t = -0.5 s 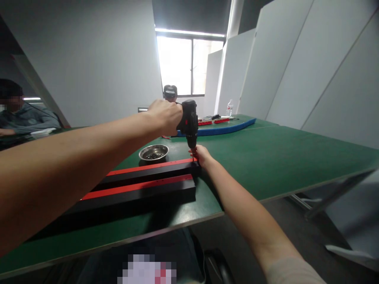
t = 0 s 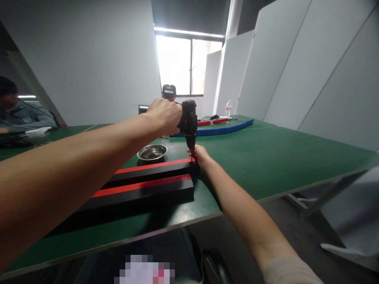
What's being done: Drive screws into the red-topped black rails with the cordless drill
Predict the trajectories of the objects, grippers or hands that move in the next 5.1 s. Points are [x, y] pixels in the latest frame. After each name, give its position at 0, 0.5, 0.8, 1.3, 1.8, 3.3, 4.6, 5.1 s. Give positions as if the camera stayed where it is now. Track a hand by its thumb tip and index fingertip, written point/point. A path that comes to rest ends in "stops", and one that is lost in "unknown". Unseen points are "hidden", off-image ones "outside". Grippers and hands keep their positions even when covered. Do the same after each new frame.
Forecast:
black cordless drill: [186, 120] [144, 143] [103, 167] [93, 167] [92, 167] [98, 170] [99, 170] [92, 160]
left hand: [178, 129]/[176, 117] [152, 154]/[146, 152] [115, 171]/[112, 173] [105, 170]/[105, 173] [105, 170]/[105, 172] [106, 177]/[106, 177] [107, 177]/[105, 178] [100, 172]/[94, 174]
right hand: [189, 146]/[188, 147] [190, 143]/[190, 147] [174, 145]/[174, 146] [151, 155]/[155, 152] [149, 157]/[150, 153] [164, 144]/[167, 152] [160, 147]/[167, 156] [159, 150]/[163, 156]

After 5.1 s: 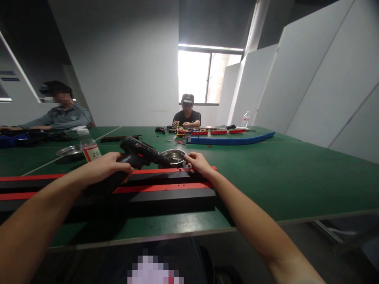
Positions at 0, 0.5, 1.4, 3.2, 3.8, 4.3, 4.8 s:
black cordless drill: [130, 159] [168, 133] [170, 133] [118, 172] [120, 172] stops
left hand: [136, 170]/[130, 171] [165, 142]/[165, 134] [163, 146]/[162, 134] [128, 174]/[128, 178] [129, 175]/[128, 180] [132, 178]/[131, 181] [131, 178]/[129, 182]
right hand: [182, 155]/[185, 161] [183, 157]/[185, 163] [186, 161]/[185, 163] [167, 163]/[168, 160] [170, 157]/[174, 161] [183, 156]/[186, 163] [182, 158]/[186, 161]

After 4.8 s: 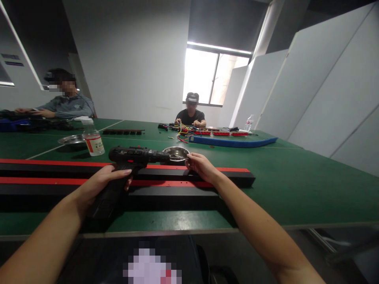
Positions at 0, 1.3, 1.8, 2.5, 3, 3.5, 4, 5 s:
black cordless drill: [124, 166] [133, 143] [161, 132] [178, 125] [173, 127] [145, 136] [121, 160] [118, 163]
long red-topped black rail: [60, 169] [60, 169] [60, 169] [60, 169] [60, 169] [26, 165] [68, 168] [74, 168]
left hand: [134, 171]/[132, 175] [141, 153]/[133, 150] [162, 138]/[158, 133] [171, 133]/[168, 126] [175, 139]/[171, 129] [148, 145]/[147, 140] [131, 163]/[131, 167] [130, 164]/[130, 167]
right hand: [186, 155]/[189, 159] [186, 161]/[185, 165] [184, 163]/[184, 166] [185, 163]/[183, 165] [186, 162]/[184, 166] [194, 159]/[194, 165] [201, 158]/[202, 162] [172, 159]/[173, 158]

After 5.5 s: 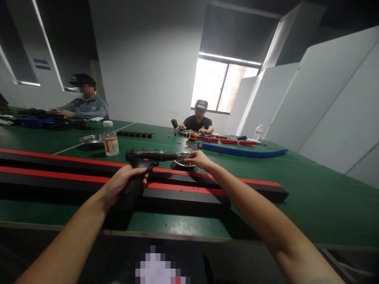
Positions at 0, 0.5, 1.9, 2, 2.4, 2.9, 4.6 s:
black cordless drill: [140, 166] [141, 168] [142, 169] [142, 169] [142, 169] [146, 161] hidden
right hand: [183, 161]/[187, 162] [193, 165]/[196, 171] [194, 163]/[196, 168] [194, 163]/[196, 168] [193, 163]/[196, 169] [198, 160]/[199, 166] [194, 168]/[195, 173]

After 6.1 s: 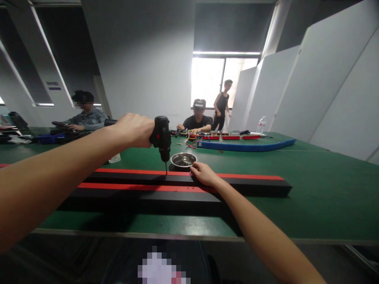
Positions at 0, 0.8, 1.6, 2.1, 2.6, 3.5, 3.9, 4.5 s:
black cordless drill: [158, 134] [132, 149] [132, 169] [133, 168] [134, 170] [136, 172] stops
long red-topped black rail: [98, 175] [113, 174] stops
left hand: [154, 144]/[151, 134] [140, 155]/[138, 155] [139, 171]/[139, 174] [140, 171]/[140, 173] unknown
right hand: [191, 169]/[191, 174] [205, 164]/[207, 170] [185, 160]/[188, 159] [181, 162]/[182, 161] [183, 162]/[188, 163] [192, 161]/[193, 169] [191, 162]/[193, 171] [190, 163]/[193, 171]

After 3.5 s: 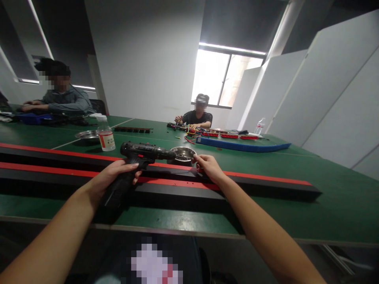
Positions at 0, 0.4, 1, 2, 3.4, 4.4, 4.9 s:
black cordless drill: [134, 162] [134, 161] [136, 161] [132, 126] [148, 127] [132, 158] [132, 157]
left hand: [140, 166]/[139, 169] [140, 167]/[139, 171] [144, 167]/[142, 171] [136, 135]/[126, 131] [144, 142]/[142, 137] [142, 158]/[141, 163] [142, 158]/[142, 164]
right hand: [194, 155]/[193, 164] [192, 156]/[193, 165] [191, 157]/[193, 165] [192, 162]/[191, 165] [195, 163]/[195, 166] [211, 156]/[213, 158] unknown

